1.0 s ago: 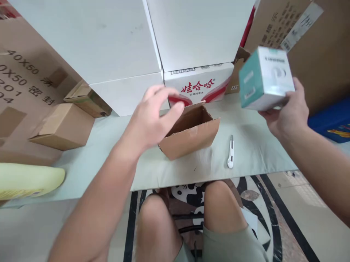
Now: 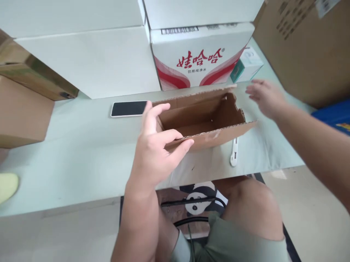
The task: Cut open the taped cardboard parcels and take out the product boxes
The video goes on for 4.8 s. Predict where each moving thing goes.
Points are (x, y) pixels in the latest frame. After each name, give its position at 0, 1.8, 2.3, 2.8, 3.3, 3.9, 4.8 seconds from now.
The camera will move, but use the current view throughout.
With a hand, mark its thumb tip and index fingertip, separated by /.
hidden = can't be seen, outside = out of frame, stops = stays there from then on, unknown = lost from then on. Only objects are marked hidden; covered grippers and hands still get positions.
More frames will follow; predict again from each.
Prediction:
plain brown cardboard box: (200, 120) hidden hidden (248, 62) stops
plain brown cardboard box: (23, 113) (23, 113) (9, 120) (124, 146) (192, 152) (203, 156) (199, 153)
white utility knife: (234, 152) (234, 152) (234, 152) (234, 152) (240, 154) (264, 161) (250, 180)
left hand: (187, 140)/(183, 147) (3, 181)/outside outside (26, 171)/(7, 165) (154, 136)/(157, 127) (170, 135)/(171, 127) (171, 135)/(172, 127)
right hand: (250, 87)/(249, 84) (55, 127)/(57, 127) outside (116, 149)/(122, 145) unknown

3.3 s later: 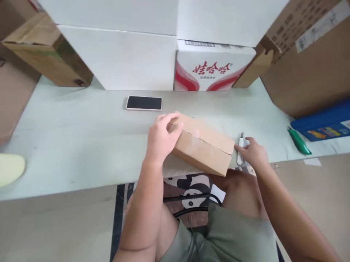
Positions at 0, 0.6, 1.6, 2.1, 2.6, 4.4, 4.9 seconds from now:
plain brown cardboard box: (201, 144) (209, 149) (206, 146) (203, 146) (206, 147) (234, 166) (236, 159)
white utility knife: (244, 146) (270, 138) (259, 153) (257, 153) (276, 149) (235, 135) (235, 135)
left hand: (179, 124)/(180, 117) (192, 125)/(192, 119) (192, 125)/(192, 119) (191, 125)/(192, 118) (190, 120)/(183, 121) (204, 171)/(196, 181) (214, 159)/(201, 171)

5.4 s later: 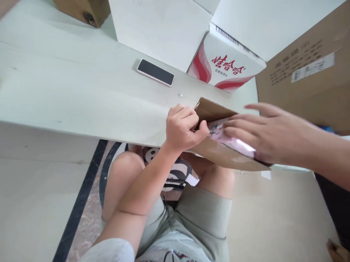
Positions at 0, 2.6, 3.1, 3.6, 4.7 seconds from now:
plain brown cardboard box: (227, 138) (230, 108) (281, 128) (262, 83) hidden
cardboard box with green print: (83, 11) (83, 11) (83, 11) (83, 11) outside
pink product box: (231, 140) (261, 75) (261, 75) hidden hidden
left hand: (204, 121)/(192, 133) (215, 108)/(210, 115) (223, 118)/(228, 115) (196, 106)/(185, 111) (73, 53)/(59, 78)
right hand: (240, 138)/(222, 136) (263, 108)/(239, 102) (274, 138)/(301, 134) (240, 94)/(242, 95) outside

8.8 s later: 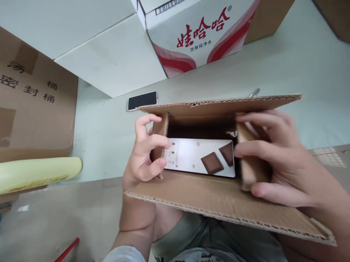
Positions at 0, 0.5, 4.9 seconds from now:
cardboard box with green print: (211, 160) (210, 151) (224, 122)
left hand: (164, 162)/(167, 149) (169, 156)/(168, 150) (169, 150)/(144, 135)
right hand: (255, 191)/(228, 153) (223, 169)/(215, 154) (275, 170)/(251, 119)

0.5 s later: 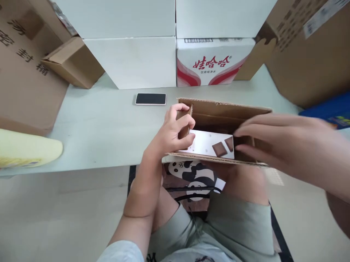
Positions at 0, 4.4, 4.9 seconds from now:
cardboard box with green print: (221, 135) (230, 117) (222, 131)
left hand: (191, 136)/(190, 132) (195, 130)/(174, 118) (174, 121)/(158, 113)
right hand: (229, 146)/(222, 139) (258, 148)/(240, 124) (236, 157)/(231, 136)

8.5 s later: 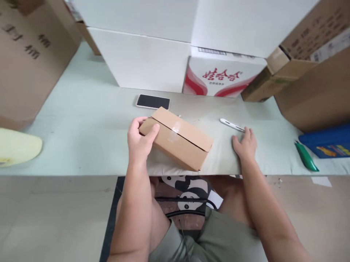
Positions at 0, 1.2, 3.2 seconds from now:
plain brown cardboard box: (178, 138) (215, 157) (222, 149)
white utility knife: (232, 125) (249, 157) (261, 131)
left hand: (155, 127)/(146, 122) (195, 154)/(176, 164) (197, 149)/(204, 143)
right hand: (233, 137)/(242, 129) (227, 156)/(233, 162) unknown

